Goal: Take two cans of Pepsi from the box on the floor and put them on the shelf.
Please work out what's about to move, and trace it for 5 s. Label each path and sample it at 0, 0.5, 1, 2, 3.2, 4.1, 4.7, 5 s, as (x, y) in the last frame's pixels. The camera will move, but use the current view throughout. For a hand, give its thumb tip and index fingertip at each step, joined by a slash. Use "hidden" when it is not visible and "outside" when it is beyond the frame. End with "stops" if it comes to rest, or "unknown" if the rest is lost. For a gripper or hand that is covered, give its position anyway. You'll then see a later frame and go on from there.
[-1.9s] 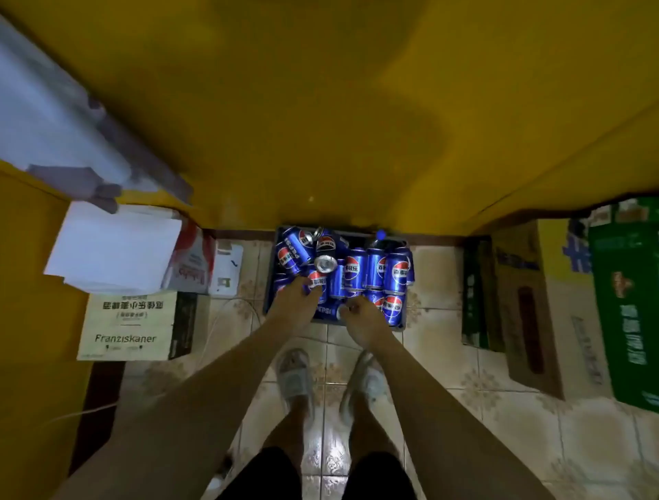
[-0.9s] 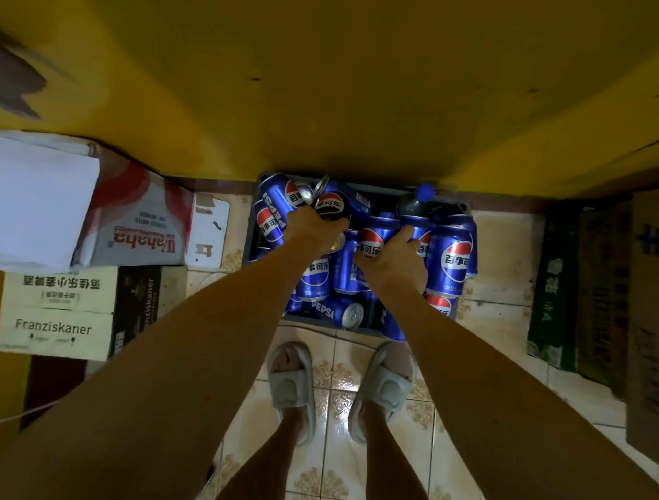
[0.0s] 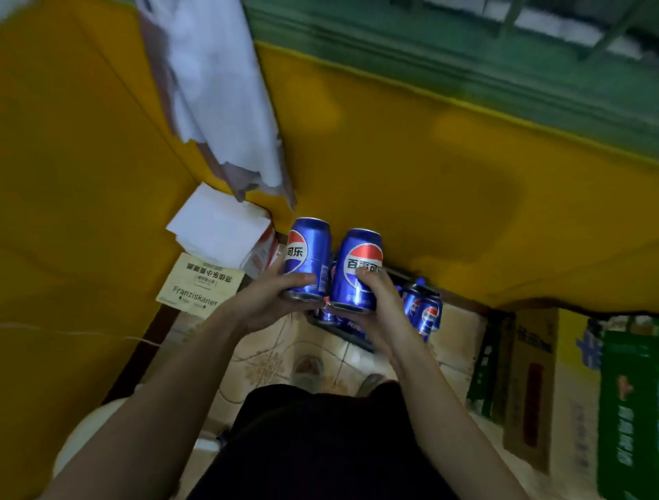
blue Pepsi can: (307, 259) (218, 322) outside hidden hidden hidden hidden hidden
blue Pepsi can: (357, 270) (285, 293) outside hidden hidden hidden hidden hidden
left hand: (321, 282)/(318, 256) (216, 316)/(228, 287) outside unknown
right hand: (347, 271)/(349, 265) (278, 279)/(269, 264) outside unknown

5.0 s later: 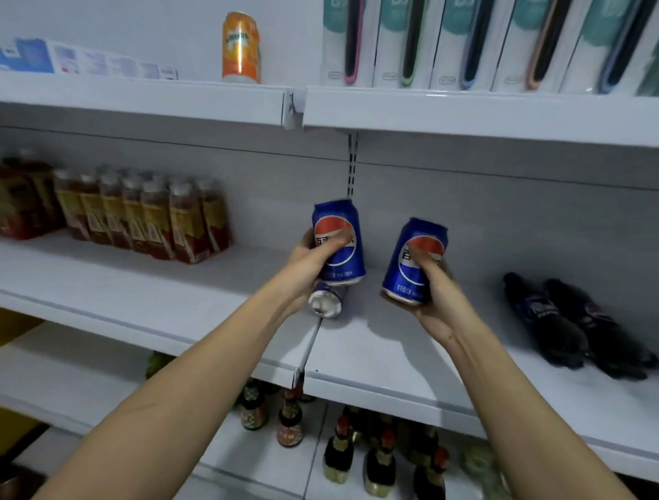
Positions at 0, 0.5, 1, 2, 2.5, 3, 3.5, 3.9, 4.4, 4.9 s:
blue Pepsi can: (338, 242) (376, 256) (370, 251) (369, 251) (370, 251) (377, 251) (376, 258) (376, 258) hidden hidden
blue Pepsi can: (415, 262) (424, 268) (408, 260) (400, 255) (400, 255) (402, 257) (402, 257) (402, 257) hidden hidden
left hand: (350, 238)/(343, 232) (388, 260)/(376, 229) (380, 261)/(371, 226) (374, 260)/(366, 226) (375, 259)/(364, 220) (385, 253)/(370, 232) (455, 313)/(444, 303) outside unknown
right hand: (404, 253)/(408, 246) (409, 269)/(420, 254) (395, 261)/(409, 246) (390, 260)/(411, 248) (392, 262)/(410, 249) (413, 259)/(425, 250) (484, 328)/(483, 317) outside unknown

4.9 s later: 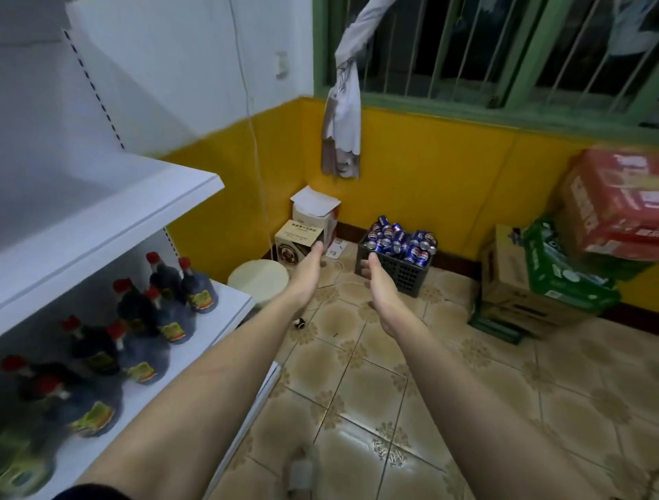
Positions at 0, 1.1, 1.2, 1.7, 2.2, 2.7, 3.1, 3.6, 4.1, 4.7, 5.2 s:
blue Pepsi can: hidden (416, 238) (416, 238) (416, 238) (416, 238) (416, 238) (418, 237) (420, 231) (421, 193) (403, 177) (371, 205)
blue Pepsi can: hidden (427, 241) (427, 241) (427, 241) (427, 241) (427, 241) (426, 240) (431, 232) (437, 197) (416, 173) (373, 200)
left hand: (320, 242)/(329, 251) (407, 169)/(404, 186) (410, 170)/(407, 186) (411, 184)/(414, 194) (415, 207)/(414, 212) (419, 238)/(413, 231) (417, 243)/(417, 231) (421, 237)/(417, 227) (425, 193)/(413, 193) (410, 181)/(395, 175) (380, 196)/(353, 203)
right hand: (373, 253)/(362, 258) (420, 189)/(416, 198) (426, 186)/(421, 194) (419, 194)/(416, 201) (424, 217)/(422, 217) (426, 232)/(433, 236) (421, 239)/(430, 237) (425, 229)/(432, 230) (435, 191)/(435, 199) (414, 172)/(410, 171) (370, 190)/(360, 199)

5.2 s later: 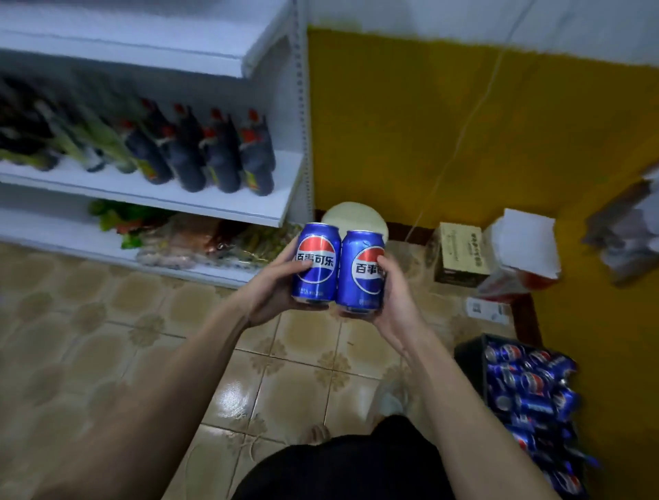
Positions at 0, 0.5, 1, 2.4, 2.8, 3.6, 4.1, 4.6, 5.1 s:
blue Pepsi can: (316, 264) (170, 185) outside outside outside outside outside outside outside
blue Pepsi can: (361, 271) (214, 171) (39, 121) outside outside outside outside outside outside
left hand: (321, 268)/(323, 238) (169, 186)/(159, 158) outside outside outside outside outside outside outside
right hand: (373, 256)/(359, 252) (215, 155)/(218, 146) (22, 100)/(23, 93) outside outside outside outside outside outside

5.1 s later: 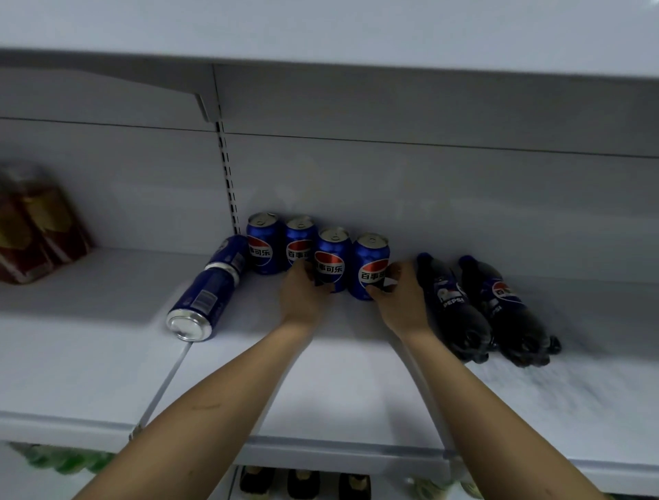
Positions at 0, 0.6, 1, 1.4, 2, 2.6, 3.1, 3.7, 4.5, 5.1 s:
blue Pepsi can: (369, 266) (368, 251) stops
left hand: (333, 280)/(320, 270) (336, 271)/(329, 269) (344, 282)/(336, 273) (383, 278)/(384, 293) outside unknown
right hand: (369, 284)/(385, 275) (371, 270)/(383, 254) (369, 277)/(379, 264) (405, 288)/(413, 279) outside unknown

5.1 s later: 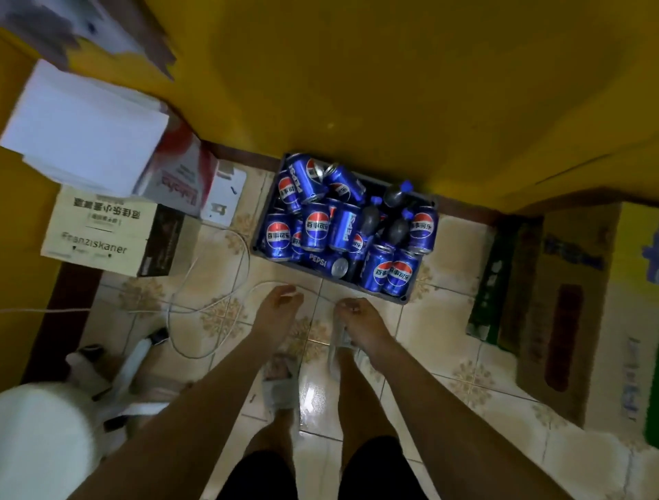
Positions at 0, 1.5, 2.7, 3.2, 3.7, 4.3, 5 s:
blue Pepsi can: (278, 235) (278, 239) outside hidden hidden hidden hidden
blue Pepsi can: (315, 227) (316, 220) (3, 481) hidden hidden hidden hidden
left hand: (299, 297)/(296, 292) (295, 255)/(282, 245) outside unknown
right hand: (331, 307)/(336, 304) (298, 224)/(334, 211) outside/(6, 418) unknown

